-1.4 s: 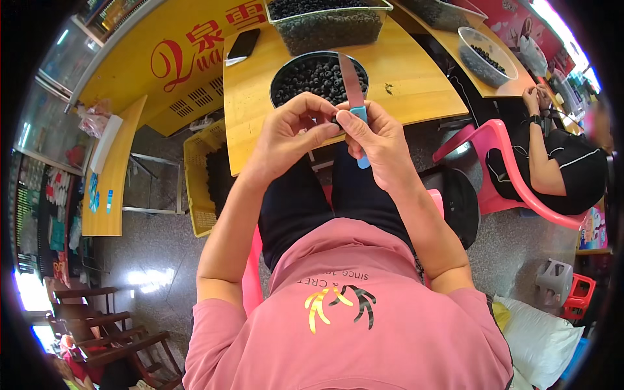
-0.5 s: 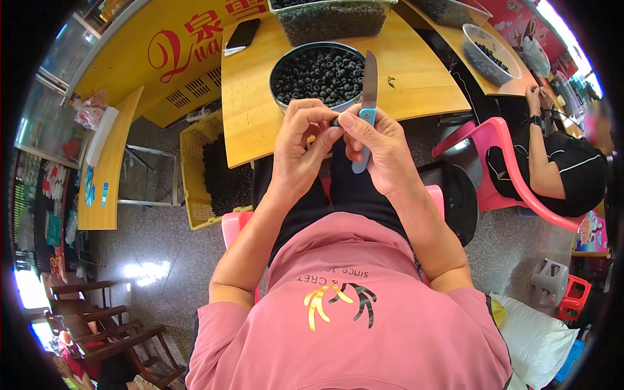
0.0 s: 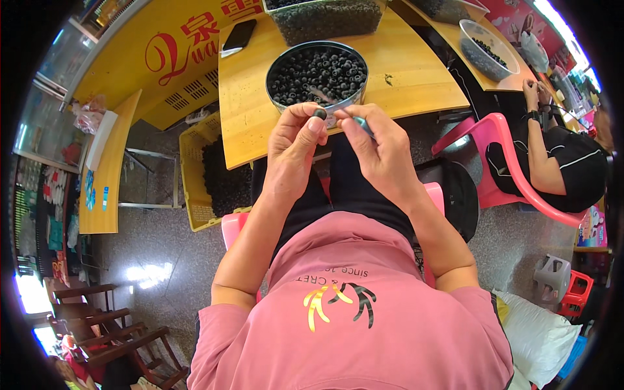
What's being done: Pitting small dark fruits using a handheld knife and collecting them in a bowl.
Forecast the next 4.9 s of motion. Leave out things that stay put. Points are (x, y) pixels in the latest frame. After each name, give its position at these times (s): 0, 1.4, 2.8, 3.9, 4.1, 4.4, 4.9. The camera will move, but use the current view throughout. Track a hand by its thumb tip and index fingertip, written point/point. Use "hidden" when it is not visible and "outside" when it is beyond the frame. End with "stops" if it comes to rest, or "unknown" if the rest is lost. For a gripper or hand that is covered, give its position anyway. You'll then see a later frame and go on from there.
knife with blue handle: (346, 112) (358, 107) hidden (367, 108) stops
left hand: (317, 122)/(318, 111) (325, 129)/(322, 119) (325, 79)/(324, 66) (335, 129)/(332, 115) (335, 128)/(332, 116) (338, 129)/(333, 114) (326, 125)/(326, 115)

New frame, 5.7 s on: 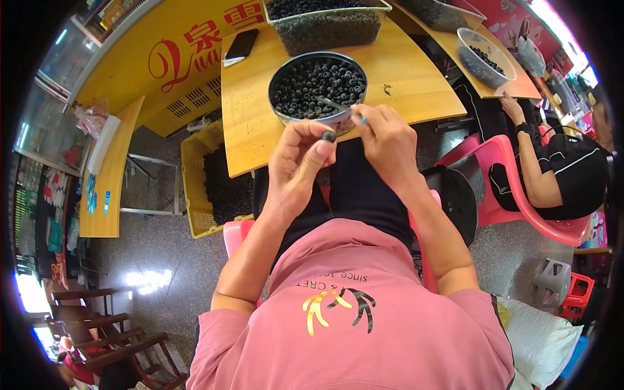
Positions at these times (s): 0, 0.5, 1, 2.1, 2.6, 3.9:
knife with blue handle: (351, 112) (350, 135) (401, 103) (354, 125) (379, 118) (370, 126)
small dark fruit: (329, 136) (320, 149) hidden hidden hidden hidden
small dark fruit: hidden hidden hidden (331, 137) (358, 128) (345, 138)
left hand: (325, 142)/(327, 132) (321, 156)/(319, 145) (223, 120)/(219, 110) (331, 145)/(336, 110) (314, 388)/outside (345, 144)/(341, 130)
right hand: (360, 118)/(359, 108) (333, 138)/(327, 144) (394, 102)/(383, 100) (341, 130)/(338, 131) (368, 123)/(362, 118) (355, 129)/(352, 133)

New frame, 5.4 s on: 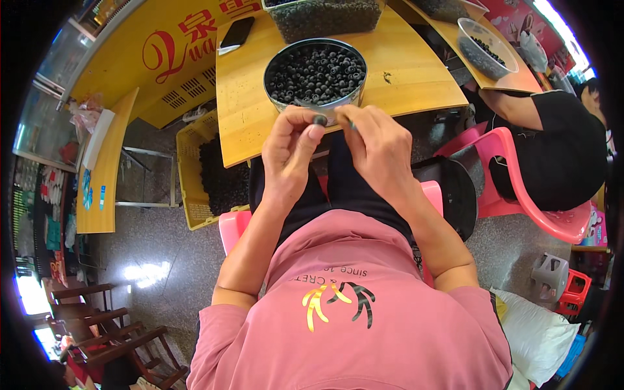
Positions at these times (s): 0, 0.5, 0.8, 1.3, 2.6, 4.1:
knife with blue handle: (347, 121) (340, 122) (393, 95) (401, 95) (364, 109) (352, 123)
small dark fruit: (320, 121) (313, 138) hidden hidden hidden hidden
small dark fruit: hidden hidden hidden hidden (337, 125) (322, 134)
left hand: (319, 128)/(318, 120) (306, 142)/(303, 130) (196, 125)/(189, 118) (331, 71)/(330, 65) (332, 135)/(332, 122) (324, 143)/(319, 131)
right hand: (348, 120)/(348, 109) (330, 125)/(317, 127) (384, 98)/(370, 93) (395, 97)/(380, 92) (348, 118)/(344, 123) (333, 129)/(329, 134)

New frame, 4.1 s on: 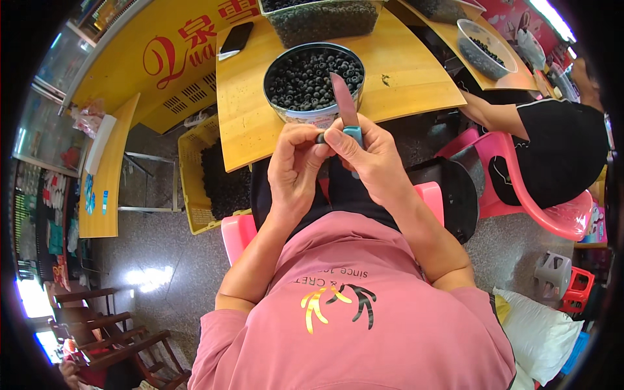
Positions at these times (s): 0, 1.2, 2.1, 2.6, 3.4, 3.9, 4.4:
knife with blue handle: (351, 127) (390, 100) (371, 110) (340, 132) (359, 125) (408, 104) (393, 111)
small dark fruit: hidden hidden (344, 125) (331, 126) (330, 136) hidden hidden
left hand: (323, 147)/(318, 136) (322, 79)/(325, 70) (340, 130)/(339, 120) (329, 133)/(327, 125) (330, 145)/(327, 133) (188, 136)/(181, 127) (301, 77)/(299, 73)
right hand: (332, 133)/(329, 138) (386, 99)/(373, 96) (355, 116)/(350, 122) (350, 136)/(347, 122) (346, 128)/(336, 136) (394, 102)/(382, 106) (380, 110)/(370, 115)

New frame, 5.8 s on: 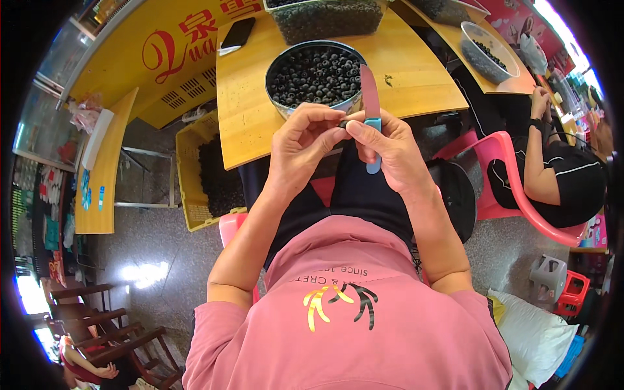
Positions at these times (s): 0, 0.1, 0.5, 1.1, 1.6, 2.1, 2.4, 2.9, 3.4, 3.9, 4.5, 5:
knife with blue handle: (372, 118) (374, 117) (365, 114) (343, 133) (353, 126) (401, 95) (398, 96) (385, 98) (372, 110) (374, 111) (342, 128) (342, 127)
small dark fruit: (344, 125) (343, 127) (335, 127) (329, 127) (326, 140) hidden hidden hidden hidden hidden hidden hidden
small dark fruit: hidden hidden hidden hidden hidden hidden hidden hidden (344, 110) (347, 125) (331, 121) (332, 122)
left hand: (342, 133)/(341, 114) (339, 134)/(340, 118) (334, 135)/(335, 124) (329, 135)/(329, 124) (322, 148)/(321, 136) (198, 120)/(192, 106) (284, 74)/(285, 70) (284, 81)/(288, 76) (341, 115)/(337, 104) (344, 135)/(344, 119) (332, 131)/(330, 117) (332, 132)/(329, 118)
right hand: (356, 123)/(350, 122) (357, 123)/(350, 121) (354, 124)/(352, 122) (353, 134)/(349, 120) (337, 130)/(325, 127) (397, 93)/(385, 88) (398, 95)/(384, 89) (384, 100)/(370, 95) (360, 113)/(354, 111) (358, 117)/(353, 121) (352, 131)/(348, 115) (352, 131)/(346, 114)

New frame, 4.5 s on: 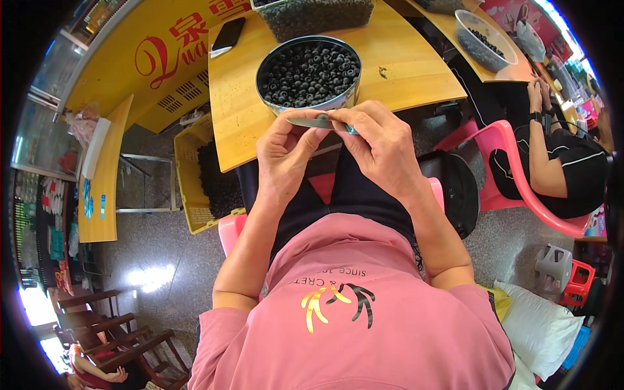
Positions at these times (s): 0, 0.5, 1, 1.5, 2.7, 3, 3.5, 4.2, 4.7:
knife with blue handle: (334, 126) (333, 125) (347, 116) (294, 126) (303, 131) (304, 130) (332, 118) (397, 81) (407, 81)
small dark fruit: (323, 119) (323, 120) (321, 130) (265, 141) (292, 126) (293, 125) (301, 133) (168, 145) hidden
left hand: (324, 129)/(321, 114) (324, 131)/(321, 116) (322, 138)/(318, 122) (273, 152)/(266, 137) (292, 140)/(288, 125) (294, 139)/(289, 124) (304, 144)/(298, 127) (172, 148)/(165, 143) (311, 59)/(312, 53)
right hand: (345, 128)/(340, 112) (344, 128)/(337, 110) (329, 125)/(323, 123) (277, 130)/(270, 137) (317, 133)/(307, 118) (317, 136)/(309, 118) (315, 128)/(311, 128) (391, 82)/(377, 73) (400, 81)/(386, 71)

